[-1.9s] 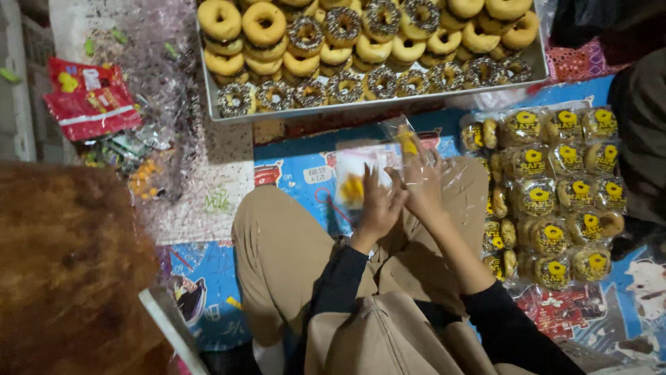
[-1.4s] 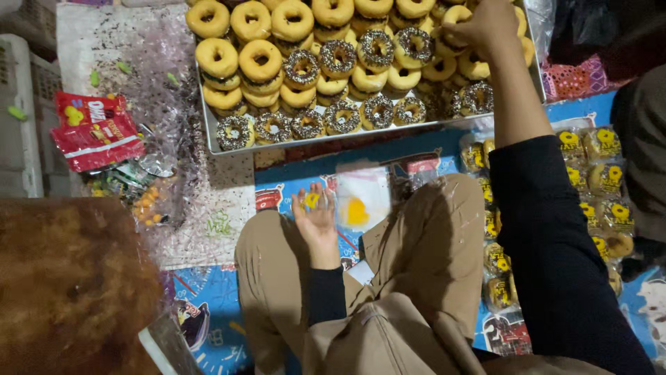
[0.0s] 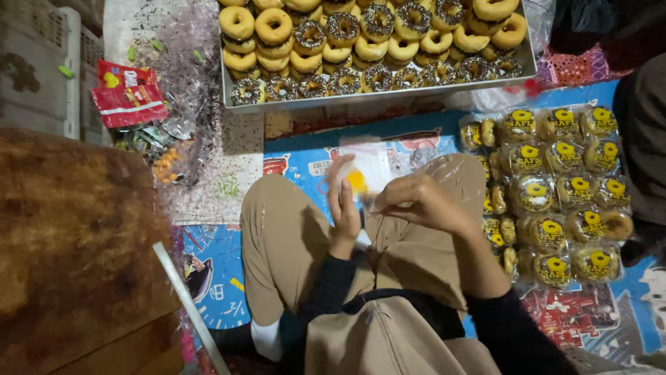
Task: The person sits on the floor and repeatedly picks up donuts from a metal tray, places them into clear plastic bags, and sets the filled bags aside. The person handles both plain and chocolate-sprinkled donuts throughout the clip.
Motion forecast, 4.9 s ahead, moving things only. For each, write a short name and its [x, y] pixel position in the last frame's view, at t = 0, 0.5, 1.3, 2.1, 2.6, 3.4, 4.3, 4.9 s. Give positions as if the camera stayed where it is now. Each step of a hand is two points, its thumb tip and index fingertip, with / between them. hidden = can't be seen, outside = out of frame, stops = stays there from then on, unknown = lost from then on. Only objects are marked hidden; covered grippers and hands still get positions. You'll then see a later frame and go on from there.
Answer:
clear plastic bag with yellow logo: [352, 187] [385, 180] [318, 207] [318, 213] [279, 209] [321, 162] [328, 163] [328, 163]
chocolate-sprinkled donut: [377, 203] [389, 177] [318, 211] [318, 216] [280, 207] [321, 162] [328, 163] [328, 163]
clear plastic bag with yellow logo: hidden hidden hidden hidden [358, 184] [357, 182] [329, 178] [349, 162]
chocolate-sprinkled donut: hidden hidden hidden hidden hidden hidden [506, 3] [437, 88]
left hand: [356, 178]/[354, 163] [379, 198]/[376, 188] [303, 177]/[305, 172] [298, 203]/[298, 197] [263, 217]/[263, 224] [330, 158]/[319, 151] [310, 176]/[320, 173] [319, 162]/[331, 155]
right hand: [384, 206]/[382, 199] [386, 201]/[390, 188] [318, 162]/[314, 162] [342, 213]/[340, 206] [306, 211]/[305, 213] [361, 178]/[360, 179] [482, 18]/outside [430, 107]/[467, 63]

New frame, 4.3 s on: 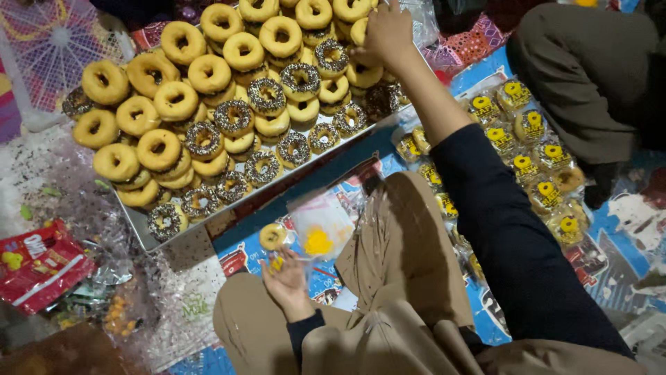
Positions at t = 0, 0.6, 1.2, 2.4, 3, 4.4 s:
clear plastic bag with yellow logo: [279, 265] [288, 248] [304, 275] [293, 318] [306, 298] [269, 370]
chocolate-sprinkled donut: [363, 32] [334, 160] [317, 280] [309, 307] [329, 285] [265, 351]
left hand: [260, 263]/[270, 253] [262, 252]/[270, 239] [282, 271]/[290, 243] [289, 304]/[289, 265] [296, 288]/[285, 270] [230, 352]/[222, 350]
right hand: [349, 53]/[376, 17] [337, 179]/[350, 126] [332, 298]/[337, 268] [330, 305]/[327, 280] [333, 305]/[326, 280] [320, 273]/[300, 251]

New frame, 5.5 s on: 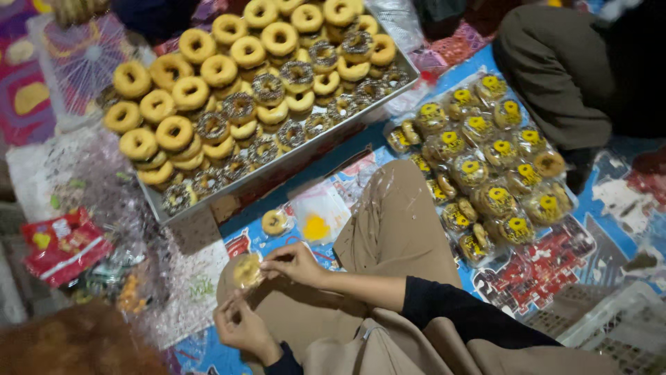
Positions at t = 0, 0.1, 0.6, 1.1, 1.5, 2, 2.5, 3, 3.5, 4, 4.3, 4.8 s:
clear plastic bag with yellow logo: [275, 222] [275, 222] [275, 222] [262, 225] [431, 214] [431, 204] [362, 226] [359, 236] [354, 237] [494, 202] [545, 168] [491, 142]
chocolate-sprinkled donut: [275, 222] [275, 222] [275, 222] [261, 225] [429, 215] [429, 205] [361, 227] [358, 236] [353, 238] [494, 202] [545, 168] [491, 142]
clear plastic bag with yellow logo: [247, 274] [259, 291] [252, 225] [262, 221] [424, 202] [433, 195] [361, 218] [361, 227] [352, 229] [484, 220] hidden hidden
chocolate-sprinkled donut: [247, 271] [258, 288] [251, 224] [261, 221] [424, 202] [433, 195] [361, 218] [360, 228] [352, 230] [484, 220] hidden hidden
bagged golden-brown donut: [548, 164] [548, 164] [548, 164] [548, 164] [548, 164] [548, 164] [529, 168] [529, 179] [540, 164] [552, 159] hidden hidden
left hand: [240, 295]/[240, 300] [249, 307]/[249, 309] [250, 235]/[237, 239] [285, 224]/[246, 215] [391, 214]/[380, 173] [429, 206]/[421, 192] [356, 227]/[350, 215] [355, 236]/[351, 226] [349, 235]/[343, 224] [449, 200]/[455, 191] [322, 217]/[334, 206] [182, 248]/[177, 258]
right hand: [269, 268]/[268, 268] [273, 280]/[275, 281] [326, 216]/[324, 218] [341, 225]/[339, 216] [438, 226]/[435, 191] [486, 198]/[501, 172] [527, 174]/[539, 165] [530, 181]/[531, 181] [536, 170]/[535, 168] [496, 203]/[503, 182] [556, 161]/[564, 161] [252, 333]/[255, 318]

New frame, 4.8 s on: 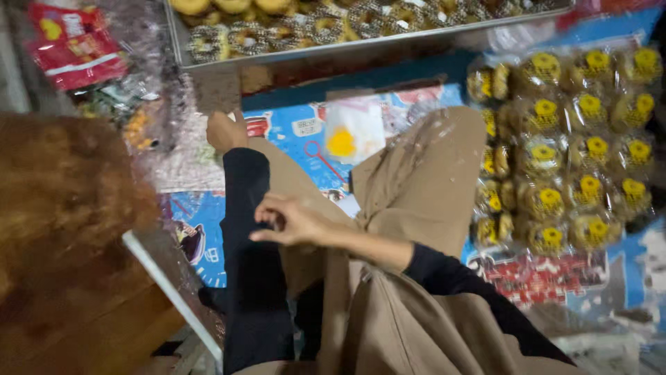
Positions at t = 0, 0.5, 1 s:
clear plastic bag with yellow logo: [349, 130] [357, 139] [364, 141]
left hand: [236, 109]/[228, 117] [258, 109]/[265, 105] [356, 116]/[361, 116]
right hand: [269, 229]/[277, 217] [350, 130]/[348, 119] [375, 143]/[362, 136]

